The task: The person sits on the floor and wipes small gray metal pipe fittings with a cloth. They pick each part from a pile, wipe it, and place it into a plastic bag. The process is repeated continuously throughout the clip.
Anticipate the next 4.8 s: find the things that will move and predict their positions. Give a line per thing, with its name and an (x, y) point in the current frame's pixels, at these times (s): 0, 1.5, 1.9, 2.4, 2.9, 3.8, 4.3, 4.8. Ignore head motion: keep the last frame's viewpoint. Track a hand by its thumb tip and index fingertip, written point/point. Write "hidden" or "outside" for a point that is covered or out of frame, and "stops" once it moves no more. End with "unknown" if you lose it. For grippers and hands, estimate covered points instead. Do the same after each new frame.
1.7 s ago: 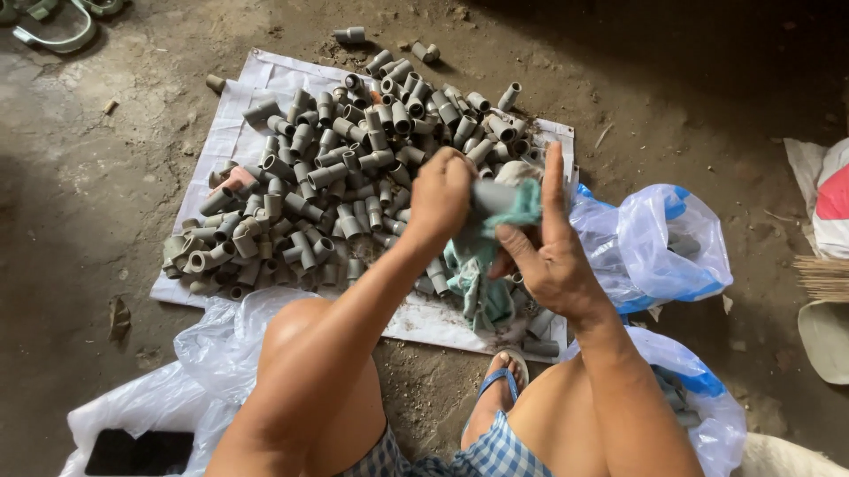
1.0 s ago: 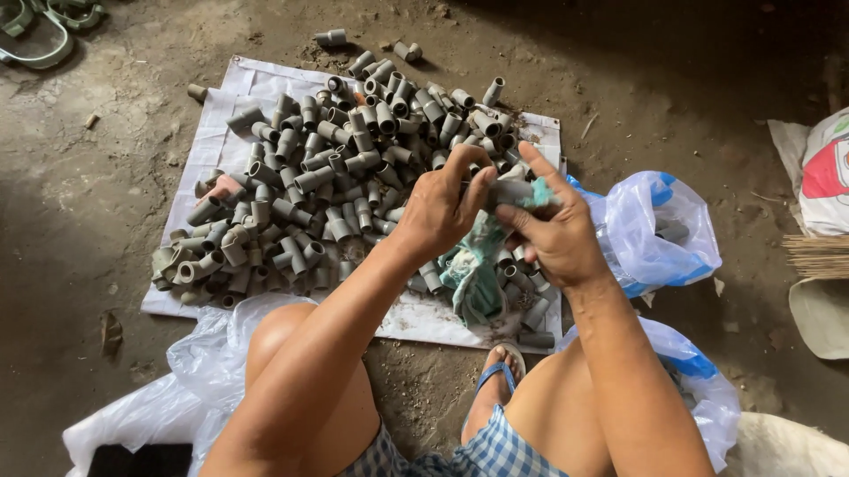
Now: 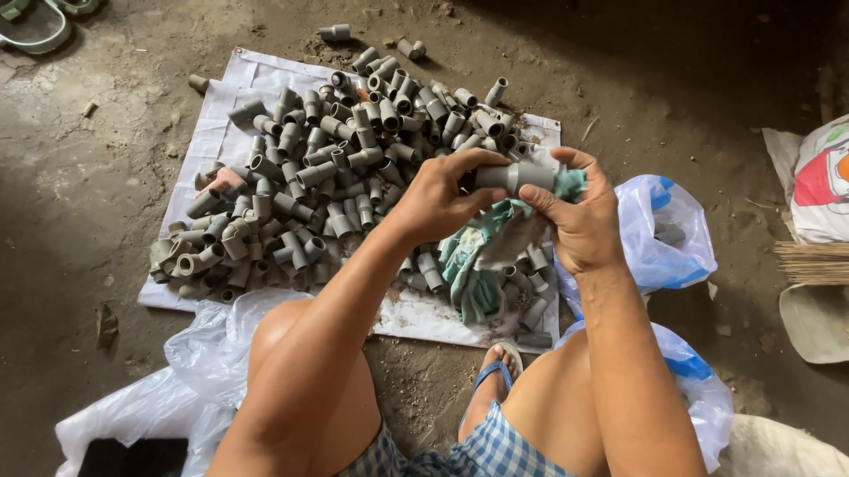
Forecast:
gray pipe reducer fitting: (515, 178) (511, 185) (518, 199) (511, 214) (513, 209) (512, 191) (485, 183) (502, 184)
teal and white cloth: (486, 249) (484, 256) (487, 265) (489, 271) (492, 263) (486, 257) (500, 242) (496, 247)
left hand: (501, 190)/(508, 159) (512, 199)/(506, 170) (512, 197)/(524, 179) (507, 230)/(528, 197) (502, 176)/(502, 195) (511, 192)/(506, 180) (486, 204)/(489, 161) (518, 199)/(516, 161)
right hand: (528, 187)/(552, 150) (529, 188)/(548, 146) (519, 211)/(534, 152) (524, 226)/(529, 163) (510, 225)/(532, 152) (524, 194)/(549, 158) (564, 196)/(564, 163) (510, 187)/(544, 174)

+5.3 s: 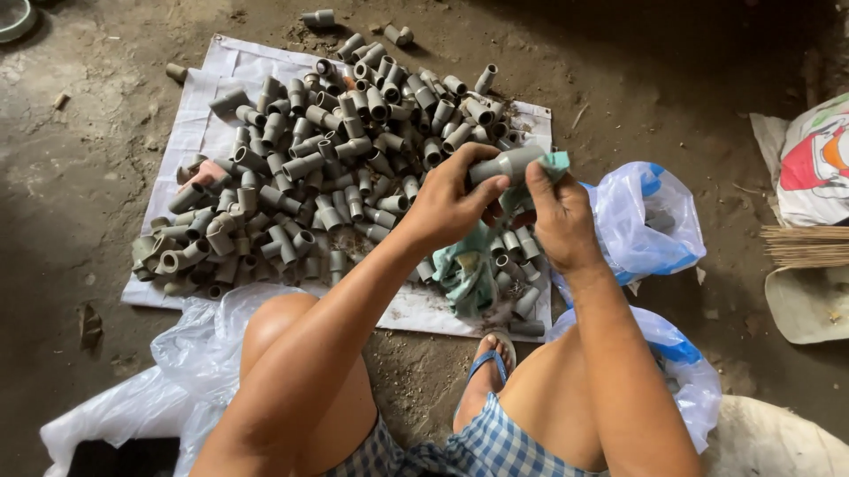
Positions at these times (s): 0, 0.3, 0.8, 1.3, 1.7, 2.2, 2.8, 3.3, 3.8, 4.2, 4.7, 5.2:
gray pipe reducer fitting: (507, 167) (521, 175) (512, 178) (513, 173) (509, 176) (488, 163) (481, 162) (473, 157) (463, 160) (461, 171) (473, 175) (439, 164)
teal and white cloth: (475, 249) (478, 254) (484, 252) (494, 245) (483, 243) (500, 223) (462, 269) (457, 267) (434, 263) (455, 273) (430, 292) (466, 236)
left hand: (504, 178)/(499, 160) (503, 195)/(514, 166) (509, 195)/(509, 161) (502, 179)/(509, 168) (493, 186)/(501, 157) (477, 148)/(477, 147) (502, 140)/(497, 161) (487, 132)/(506, 159) (467, 107)/(484, 128) (487, 144)/(500, 135) (492, 155)/(518, 141) (466, 139)/(467, 143)
right hand: (527, 164)/(519, 190) (541, 156)/(516, 172) (527, 152)/(525, 176) (545, 171)/(526, 211) (496, 187)/(518, 187) (554, 176)/(558, 183) (469, 225)/(487, 226) (466, 226)/(464, 208) (480, 222)/(472, 181) (474, 240)/(461, 220) (476, 231)/(471, 219) (528, 195)/(527, 186)

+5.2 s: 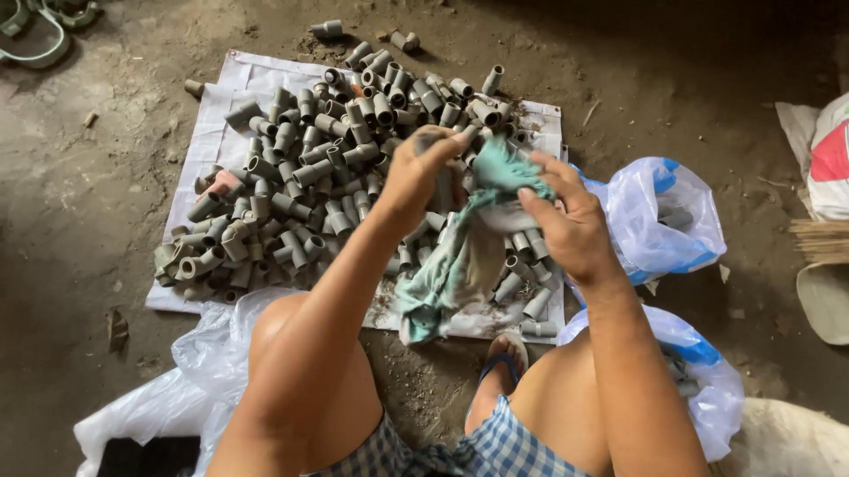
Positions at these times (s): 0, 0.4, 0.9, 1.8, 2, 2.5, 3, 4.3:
gray pipe reducer fitting: (435, 166) (456, 188) (481, 197) (490, 187) (479, 173) (443, 159) (454, 149) (486, 181)
teal and white cloth: (464, 236) (453, 246) (499, 239) (496, 254) (500, 239) (461, 245) (472, 232) (472, 277)
left hand: (460, 140)/(462, 144) (452, 127)/(502, 167) (523, 225)/(507, 159) (508, 187)/(495, 183) (479, 143)/(484, 159) (470, 129)/(469, 147) (474, 122)/(486, 136) (506, 149)/(517, 162)
right hand: (524, 193)/(523, 184) (463, 219)/(461, 193) (553, 137)/(543, 168) (502, 179)/(512, 195) (526, 169)/(523, 175) (462, 197)/(465, 215) (487, 175)/(483, 215) (463, 193)/(462, 190)

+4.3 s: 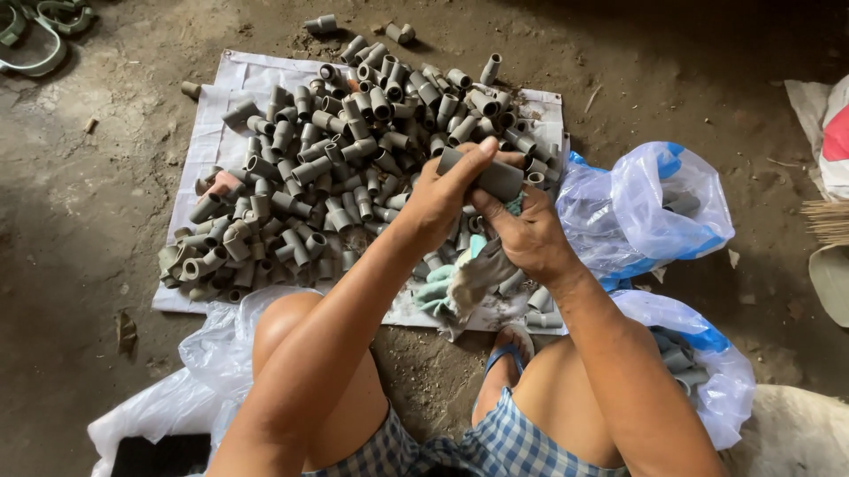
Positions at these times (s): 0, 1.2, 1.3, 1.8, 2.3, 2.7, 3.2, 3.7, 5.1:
gray pipe reducer fitting: (482, 174) (467, 183) (471, 185) (428, 148) (478, 163) (459, 171) (475, 184) (485, 170) (474, 183)
teal and white cloth: (470, 272) (457, 267) (470, 275) (493, 246) (488, 238) (467, 259) (474, 281) (458, 257) (467, 253)
left hand: (500, 140)/(513, 153) (464, 142)/(464, 159) (478, 146)/(473, 168) (420, 114)/(425, 137) (462, 138)/(464, 153) (447, 143)/(455, 152) (471, 144)/(466, 167) (475, 118)/(464, 154) (490, 212)/(486, 152)
right hand: (457, 186)/(458, 183) (468, 235)/(469, 220) (470, 228)/(468, 215) (518, 181)/(513, 166) (539, 156)/(537, 127) (471, 204)/(470, 195) (477, 217)/(471, 209) (472, 191)/(489, 181) (497, 195)/(492, 194)

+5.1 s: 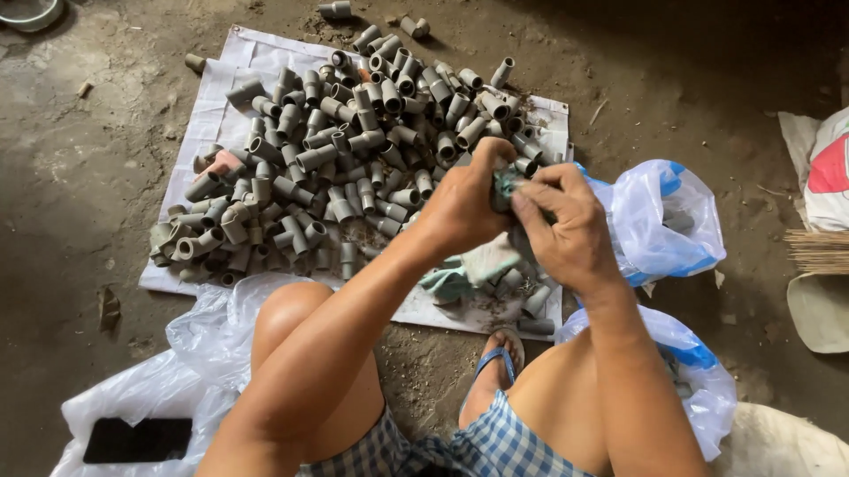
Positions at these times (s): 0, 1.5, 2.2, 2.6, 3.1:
gray pipe reducer fitting: (496, 186) (486, 161) (473, 147) (485, 186) (502, 189)
teal and white cloth: (483, 254) (500, 241) (503, 246) (488, 246) (482, 261)
left hand: (509, 216)/(511, 156) (508, 122)/(511, 139) (514, 151)/(495, 140) (490, 208)/(490, 169) (517, 231)/(497, 195)
right hand: (519, 199)/(514, 198) (504, 183)/(521, 181) (532, 185)/(534, 161) (505, 235)/(498, 203) (515, 213)/(521, 208)

